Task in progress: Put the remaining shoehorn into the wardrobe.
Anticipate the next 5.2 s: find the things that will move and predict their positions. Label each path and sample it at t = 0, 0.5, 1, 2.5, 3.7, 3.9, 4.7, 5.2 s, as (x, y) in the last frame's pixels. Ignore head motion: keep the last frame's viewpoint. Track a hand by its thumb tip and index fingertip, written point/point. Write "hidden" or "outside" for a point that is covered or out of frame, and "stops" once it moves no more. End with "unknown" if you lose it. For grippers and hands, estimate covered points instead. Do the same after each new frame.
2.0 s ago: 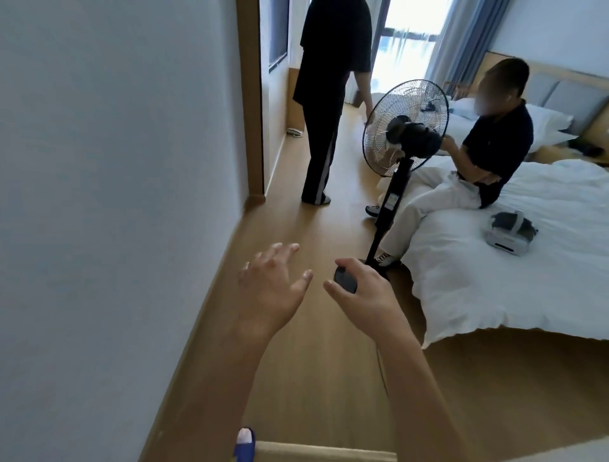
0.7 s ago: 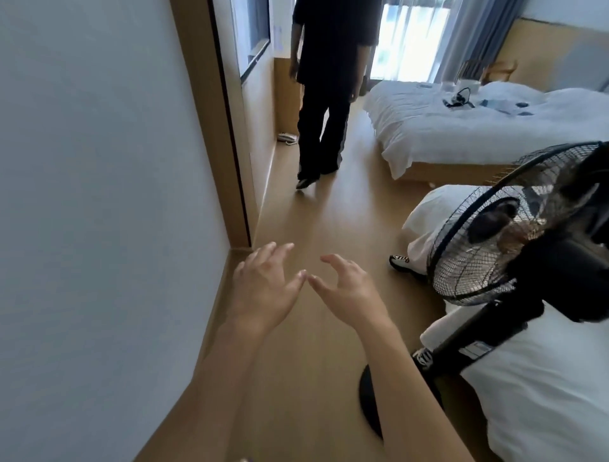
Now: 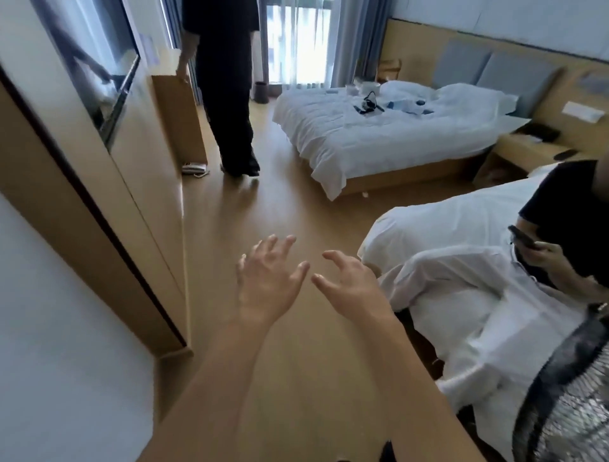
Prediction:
left hand: (306, 259)/(292, 232) (292, 166)/(281, 154) (323, 128)/(316, 120) (435, 90)/(437, 85) (519, 92)/(523, 89) (535, 90)/(539, 88) (564, 102)/(567, 101) (564, 123)/(563, 125)
right hand: (312, 273)/(321, 252) (300, 171)/(305, 164) (328, 133)/(334, 130) (433, 95)/(442, 96) (518, 96)/(527, 98) (535, 94)/(544, 96) (568, 106)/(576, 108) (576, 122)/(580, 127)

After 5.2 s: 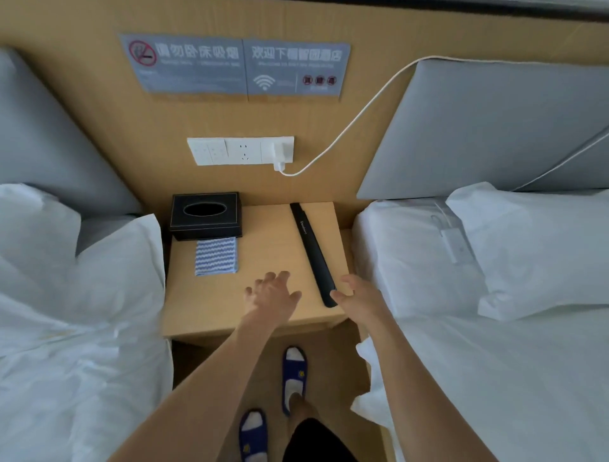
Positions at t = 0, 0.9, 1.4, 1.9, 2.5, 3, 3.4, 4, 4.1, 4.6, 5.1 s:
black shoehorn: (313, 253) (313, 253) (312, 250) (295, 251) (315, 252) (364, 192) (507, 80) hidden hidden hidden hidden
black shoehorn: hidden (319, 252) (318, 252) (314, 256) (349, 259) (415, 215) (587, 149) hidden hidden hidden hidden
left hand: (298, 290)/(286, 273) (312, 258)/(301, 262) (309, 258)/(307, 260) (289, 262)/(289, 264) (302, 273)/(309, 269) (333, 220)/(339, 212) (436, 147)/(453, 130) unknown
right hand: (332, 288)/(341, 274) (328, 264)/(330, 262) (330, 263)/(328, 262) (325, 269)/(323, 267) (350, 285)/(351, 273) (397, 258)/(406, 239) (531, 223)/(548, 185) unknown

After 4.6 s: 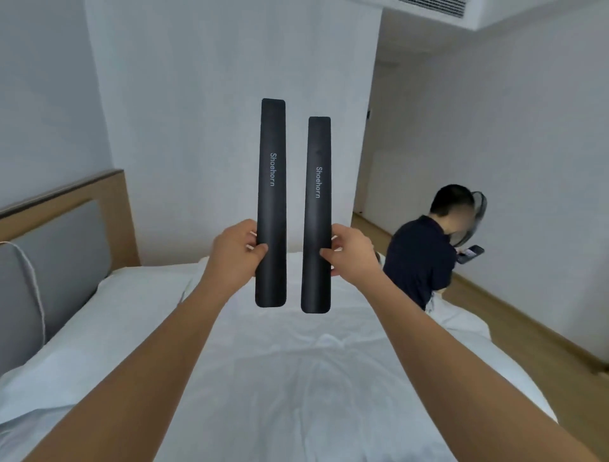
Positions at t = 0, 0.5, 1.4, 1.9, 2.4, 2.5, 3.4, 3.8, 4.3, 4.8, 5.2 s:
black shoehorn: (272, 203) (369, 218) outside outside outside outside outside outside outside (605, 188) (570, 185)
black shoehorn: (318, 215) (419, 238) outside outside outside outside outside outside outside outside (586, 188)
left hand: (260, 247)/(263, 240) (351, 258)/(353, 255) (591, 274)/(591, 269) outside outside outside outside outside outside (601, 200)/(601, 197) (569, 196)/(569, 194)
right hand: (325, 251)/(321, 240) (419, 277)/(416, 265) outside outside outside outside outside outside outside outside (582, 199)/(579, 196)

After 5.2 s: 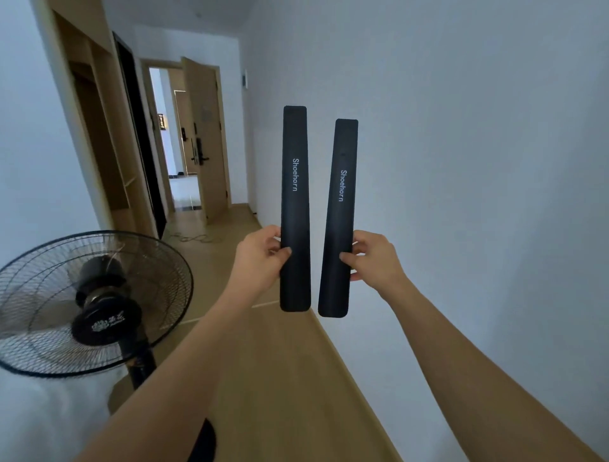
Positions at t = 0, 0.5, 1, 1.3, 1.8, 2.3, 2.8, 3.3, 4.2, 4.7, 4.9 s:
black shoehorn: (295, 209) (289, 164) (277, 157) (269, 150) (252, 149) (241, 145) (224, 140) (200, 137) (150, 131) (124, 129) (112, 128)
black shoehorn: (340, 218) (319, 170) (298, 161) (284, 153) (264, 151) (252, 146) (233, 142) (209, 139) (157, 135) (127, 133) (116, 131)
left hand: (288, 248)/(291, 240) (283, 189)/(285, 184) (275, 177)/(278, 171) (269, 166)/(270, 163) (252, 163)/(252, 160) (240, 156)/(242, 153) (224, 149)/(225, 147) (202, 147)/(202, 144) (152, 140)/(154, 139) (128, 138)/(129, 136) (115, 136)/(116, 135)
right hand: (344, 254)/(340, 241) (321, 195)/(318, 187) (300, 177)/(298, 172) (286, 167)/(284, 162) (268, 163)/(265, 159) (254, 156)/(253, 153) (235, 150)/(233, 148) (212, 148)/(211, 146) (161, 143)/(161, 142) (132, 140)/(130, 139) (120, 138)/(120, 136)

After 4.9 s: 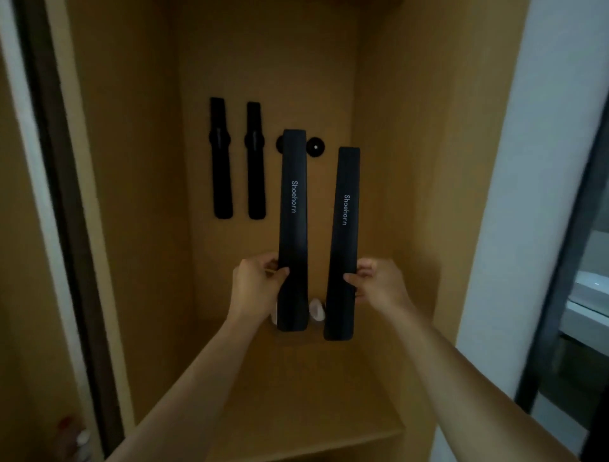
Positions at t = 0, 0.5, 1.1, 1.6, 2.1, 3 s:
black shoehorn: (294, 230) (286, 186) (287, 163) stops
black shoehorn: (344, 243) (321, 201) (317, 185) (316, 180) (315, 168) (316, 168)
left hand: (286, 268)/(293, 262) (280, 210)/(285, 206) (282, 181)/(287, 180) (278, 185)/(278, 190) stops
right hand: (344, 275)/(344, 268) (323, 222)/(323, 216) (319, 204)/(317, 199) (316, 198)/(318, 193) (315, 188)/(318, 184) (319, 188)/(323, 185)

